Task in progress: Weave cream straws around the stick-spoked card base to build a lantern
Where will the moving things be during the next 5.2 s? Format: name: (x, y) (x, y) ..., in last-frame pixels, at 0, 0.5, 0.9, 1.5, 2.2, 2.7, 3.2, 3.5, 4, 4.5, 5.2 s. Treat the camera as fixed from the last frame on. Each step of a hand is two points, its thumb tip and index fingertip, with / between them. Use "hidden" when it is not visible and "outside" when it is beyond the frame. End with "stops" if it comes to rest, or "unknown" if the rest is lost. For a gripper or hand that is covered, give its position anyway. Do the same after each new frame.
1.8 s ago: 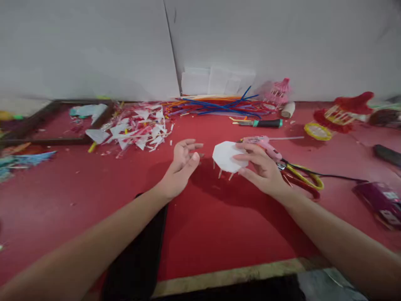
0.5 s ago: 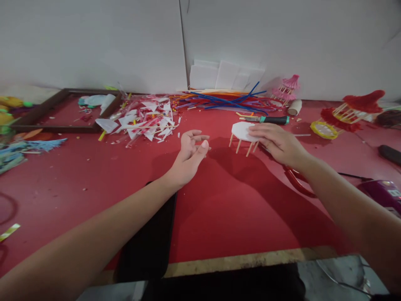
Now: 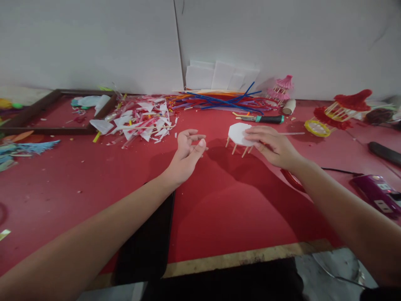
white octagonal card base with stick spokes: (243, 135) (244, 134) (244, 137) (231, 145) (232, 142) (231, 144) (230, 143) (218, 164) (222, 167) stops
left hand: (203, 140)/(197, 135) (203, 140)/(197, 135) (204, 141)/(198, 135) (218, 162)/(218, 139) (216, 164)/(209, 137) (218, 169)/(206, 140) (218, 176)/(206, 139) (216, 160)/(211, 150) (217, 190)/(211, 143) (220, 181)/(212, 147) (220, 181)/(213, 147)
right hand: (255, 144)/(244, 140) (256, 149)/(245, 139) (257, 142)/(250, 134) (244, 148)/(242, 148) (254, 160)/(247, 141) (253, 164)/(246, 144) (256, 159)/(248, 143) (239, 163)/(241, 156) (242, 163)/(240, 165) (242, 165)/(243, 167) (241, 165)/(246, 166)

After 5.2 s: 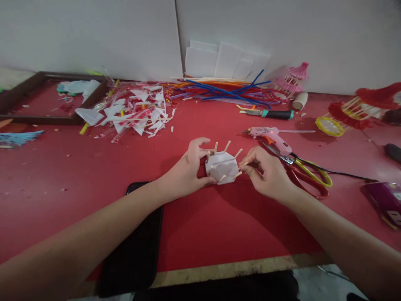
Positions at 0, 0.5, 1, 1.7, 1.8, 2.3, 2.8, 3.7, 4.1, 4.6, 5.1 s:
left hand: (219, 183)/(213, 145) (220, 183)/(213, 146) (219, 182)/(213, 145) (226, 188)/(210, 155) (228, 190)/(209, 166) (221, 186)/(216, 145) stops
right hand: (243, 166)/(249, 168) (243, 166)/(249, 166) (243, 165)/(247, 166) (237, 162)/(243, 158) (241, 158)/(247, 152) (243, 160)/(238, 145) (240, 174)/(235, 176) (239, 173)/(242, 179) (241, 174)/(238, 179) (236, 175)/(238, 181) (240, 172)/(236, 178)

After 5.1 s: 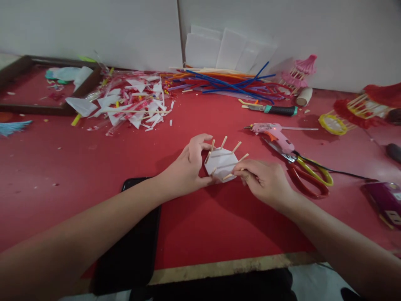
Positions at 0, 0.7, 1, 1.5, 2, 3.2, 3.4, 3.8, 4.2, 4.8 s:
white octagonal card base with stick spokes: (222, 165) (222, 164) (223, 164) (225, 161) (252, 147) (239, 156) (238, 155) (239, 155) (237, 152) (223, 173)
left hand: (221, 182)/(215, 143) (221, 181)/(214, 141) (221, 182)/(216, 146) (223, 178)/(213, 138) (201, 139)/(207, 132) (213, 159)/(224, 154) (214, 161)/(225, 155) (214, 162)/(224, 147) (212, 158)/(223, 151) (211, 154)/(213, 152)
right hand: (240, 169)/(236, 176) (238, 170)/(236, 176) (236, 173)/(234, 174) (264, 160)/(264, 150) (272, 146)/(268, 146) (258, 158)/(246, 157) (255, 159)/(245, 157) (248, 167)/(245, 157) (245, 168)/(241, 154) (278, 135)/(281, 131)

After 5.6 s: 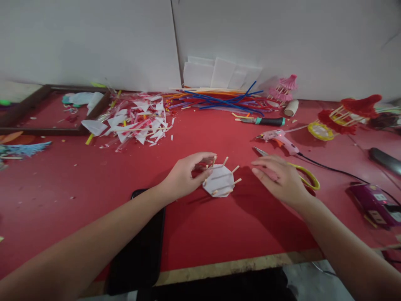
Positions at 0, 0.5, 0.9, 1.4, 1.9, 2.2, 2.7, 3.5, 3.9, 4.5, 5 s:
white octagonal card base with stick spokes: (219, 181) (217, 173) (220, 164) (229, 153) (229, 153) (229, 151) (232, 151) (228, 158) (217, 171) (219, 175) (218, 185)
left hand: (210, 172)/(215, 160) (210, 165)/(205, 165) (210, 176)/(210, 178) (204, 173)/(215, 151) (199, 171)/(220, 160) (201, 171)/(220, 162) (214, 178)/(223, 163) (224, 186)/(206, 161) (211, 166)/(206, 169) (217, 177)/(203, 168) (208, 168)/(207, 165)
right hand: (258, 169)/(254, 164) (240, 159)/(230, 167) (241, 146)/(219, 159) (237, 168)/(234, 157) (243, 166)/(233, 158) (234, 168)/(231, 159) (240, 161)/(238, 154) (243, 151)/(230, 153) (242, 169)/(247, 180) (236, 163)/(233, 159) (241, 160)/(235, 147)

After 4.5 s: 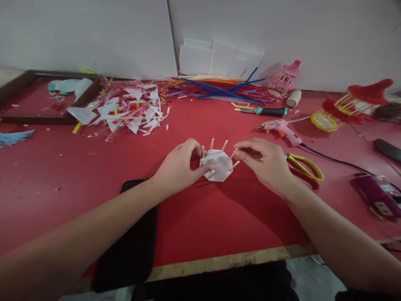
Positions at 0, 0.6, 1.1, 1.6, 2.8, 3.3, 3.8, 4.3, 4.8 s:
white octagonal card base with stick spokes: (217, 166) (216, 174) (219, 179) (221, 180) (221, 182) (221, 190) (218, 192) stops
scissors with yellow and red handles: (289, 158) (289, 158) (287, 158) (283, 154) (275, 174) (270, 178) (266, 179) (264, 178) (264, 176)
left hand: (214, 168)/(200, 158) (204, 155)/(203, 154) (208, 150)/(202, 152) (215, 154)/(218, 150) (209, 159)/(222, 156) (220, 164)/(224, 161) (221, 170)/(226, 167) (220, 172)/(226, 169) (219, 170)/(225, 170)
right hand: (235, 152)/(232, 149) (240, 149)/(235, 136) (298, 170)/(305, 172) (276, 167)/(287, 158) (271, 187)/(282, 175) (266, 191)/(273, 173) (266, 190)/(272, 176) (265, 189)/(271, 173) (264, 189)/(269, 173)

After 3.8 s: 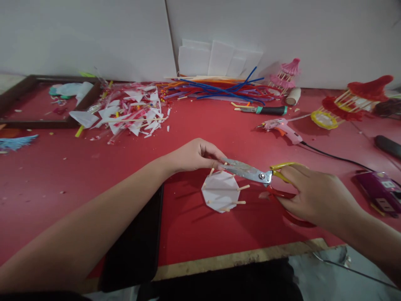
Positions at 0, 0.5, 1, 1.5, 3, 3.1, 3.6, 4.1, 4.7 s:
scissors with yellow and red handles: (268, 177) (266, 176) (265, 175) (262, 175) (263, 174) (263, 173) (263, 173) (263, 173) (273, 163)
right hand: (268, 189)/(273, 174) (266, 188)/(272, 171) (265, 188)/(270, 172) (264, 184)/(271, 174) (264, 182)/(272, 171) (264, 182)/(271, 170) (265, 182)/(271, 170) (261, 184)/(271, 169) (269, 175)/(285, 170)

